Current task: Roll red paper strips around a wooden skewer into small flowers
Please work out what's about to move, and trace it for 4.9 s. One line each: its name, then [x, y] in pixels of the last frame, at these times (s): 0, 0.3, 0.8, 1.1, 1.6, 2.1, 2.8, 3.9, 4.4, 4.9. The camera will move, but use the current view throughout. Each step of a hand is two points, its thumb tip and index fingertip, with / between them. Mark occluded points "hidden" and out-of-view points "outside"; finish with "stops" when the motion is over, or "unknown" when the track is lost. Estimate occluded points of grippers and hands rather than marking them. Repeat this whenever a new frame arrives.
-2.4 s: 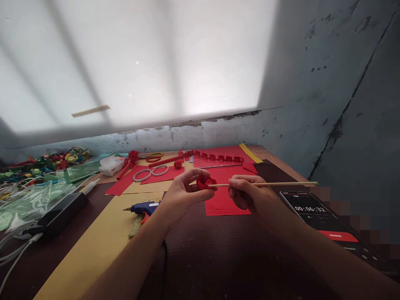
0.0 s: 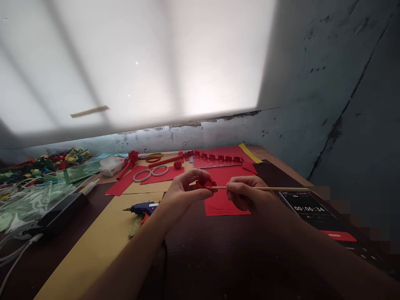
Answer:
wooden skewer: [261, 188] [260, 189] [263, 190] [264, 190] [264, 191] [265, 192] [264, 192] [271, 198] [267, 192] [268, 193]
left hand: [215, 192]/[211, 179] [215, 191]/[212, 179] [214, 192]/[212, 179] [213, 188]/[212, 178] [214, 190]/[211, 180] [214, 191]/[210, 178] [213, 196]/[208, 181] [211, 197]/[211, 182] [214, 191]/[214, 191] [214, 191]/[218, 191]
right hand: [226, 182]/[234, 200] [225, 182]/[233, 201] [226, 180]/[234, 203] [226, 182]/[234, 204] [226, 181]/[233, 206] [225, 186]/[232, 205] [225, 190]/[231, 208] [223, 195]/[234, 207] [226, 188]/[234, 202] [225, 187]/[234, 202]

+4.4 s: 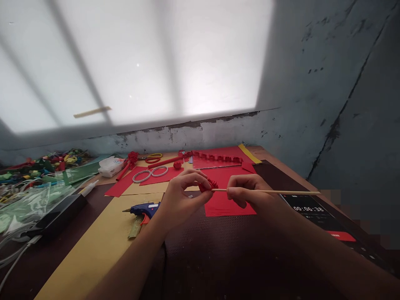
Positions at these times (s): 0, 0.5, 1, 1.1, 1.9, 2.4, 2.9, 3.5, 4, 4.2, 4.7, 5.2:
wooden skewer: [266, 192] [267, 193] [266, 180] [259, 166] [244, 146] [258, 157] [256, 155] [245, 155] [241, 155] [231, 147] [235, 152] [242, 156]
curled red paper strip: [209, 186] [212, 185] [212, 186] [212, 186] [218, 188] [217, 188] [219, 193] [220, 195] [218, 194] [215, 190] [217, 187] [218, 187]
left hand: [213, 191]/[214, 191] [213, 191]/[217, 191] [213, 188]/[213, 189] [214, 187]/[211, 188] [216, 190]/[214, 188] [221, 193]/[217, 192] [217, 189]/[216, 190] [221, 192]/[218, 192] [218, 190]/[217, 191] [213, 186]/[212, 187] [212, 189]/[211, 189] [214, 192]/[212, 193]
right hand: [226, 188]/[234, 202] [225, 187]/[234, 202] [220, 189]/[224, 189] [219, 192]/[221, 176] [216, 193]/[217, 185] [221, 187]/[220, 188] [221, 184]/[220, 184] [220, 185]/[220, 194] [220, 183]/[217, 177] [216, 188]/[211, 178] [214, 192]/[215, 184] [215, 194]/[215, 184]

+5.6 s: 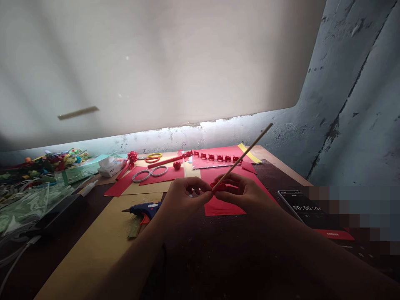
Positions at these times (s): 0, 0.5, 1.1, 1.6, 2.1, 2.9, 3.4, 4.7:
wooden skewer: [242, 157] [240, 160] [241, 163] [242, 164] [242, 165] [245, 165] [241, 168] [239, 171]
curled red paper strip: [217, 187] [216, 190] [217, 193] [216, 192] [214, 189] [213, 188] [213, 194] [214, 207]
left hand: [214, 193]/[212, 192] [211, 194]/[211, 194] [208, 196]/[212, 194] [208, 196]/[211, 195] [208, 196]/[211, 194] [209, 194]/[212, 193] [216, 198]/[213, 194] [213, 211]/[218, 209]
right hand: [215, 193]/[215, 184] [219, 181]/[221, 177] [223, 177]/[223, 186] [223, 178]/[222, 184] [222, 179]/[221, 185] [221, 177]/[219, 185] [225, 174]/[226, 184] [230, 179]/[229, 187]

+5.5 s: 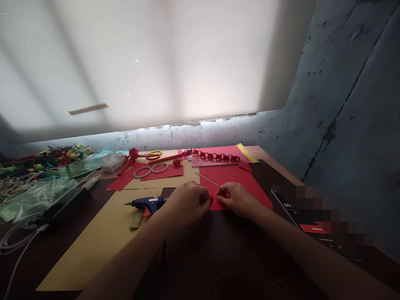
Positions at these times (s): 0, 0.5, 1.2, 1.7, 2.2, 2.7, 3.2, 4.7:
wooden skewer: [211, 182] [227, 157] [240, 157] [233, 182] [229, 184] [228, 186] [227, 186] [218, 167]
curled red paper strip: [211, 201] [197, 179] [205, 199] [204, 200] [203, 199] [205, 199] [205, 199] [203, 190]
left hand: [209, 201]/[208, 206] [195, 181]/[192, 186] [203, 200]/[200, 207] [204, 199]/[202, 208] [203, 198]/[199, 208] [202, 199]/[200, 207] [202, 198]/[196, 207] [204, 189]/[206, 195]
right hand: [219, 196]/[218, 200] [238, 171]/[240, 176] [225, 154]/[230, 179] [211, 192]/[214, 195] [209, 195]/[216, 193] [209, 195]/[216, 194] [209, 195]/[216, 194] [208, 189]/[215, 189]

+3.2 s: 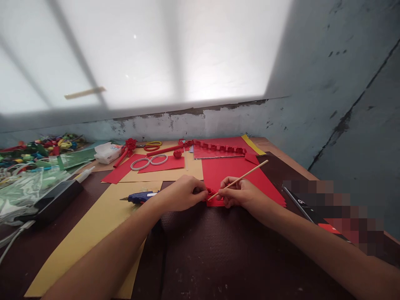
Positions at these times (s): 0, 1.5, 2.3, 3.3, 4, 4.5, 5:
wooden skewer: [236, 181] [227, 159] [228, 155] [235, 159] [239, 157] [237, 159] [236, 160]
curled red paper strip: [211, 194] [209, 185] [213, 186] [216, 189] [215, 185] [216, 190] [215, 192]
left hand: [207, 194]/[200, 203] [210, 184]/[212, 191] [215, 182]/[220, 187] [217, 189]/[216, 196] [220, 189]/[216, 193] [216, 190]/[217, 198] [216, 190]/[218, 197]
right hand: [215, 190]/[222, 189] [215, 184]/[222, 184] [219, 188]/[215, 184] [228, 170]/[227, 178] [228, 170]/[224, 177] stops

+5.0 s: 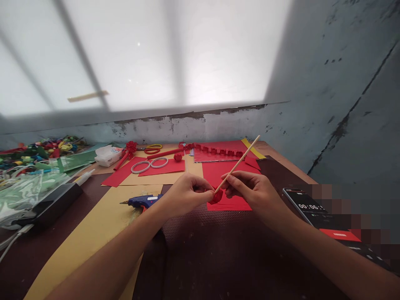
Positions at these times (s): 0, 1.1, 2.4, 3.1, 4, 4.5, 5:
wooden skewer: [237, 164] [232, 155] [236, 153] stops
curled red paper strip: [216, 196] [215, 186] stops
left hand: [217, 194]/[219, 201] [217, 187]/[222, 189] [220, 187]/[220, 191] stops
right hand: [227, 177]/[222, 181] [222, 192]/[219, 188] stops

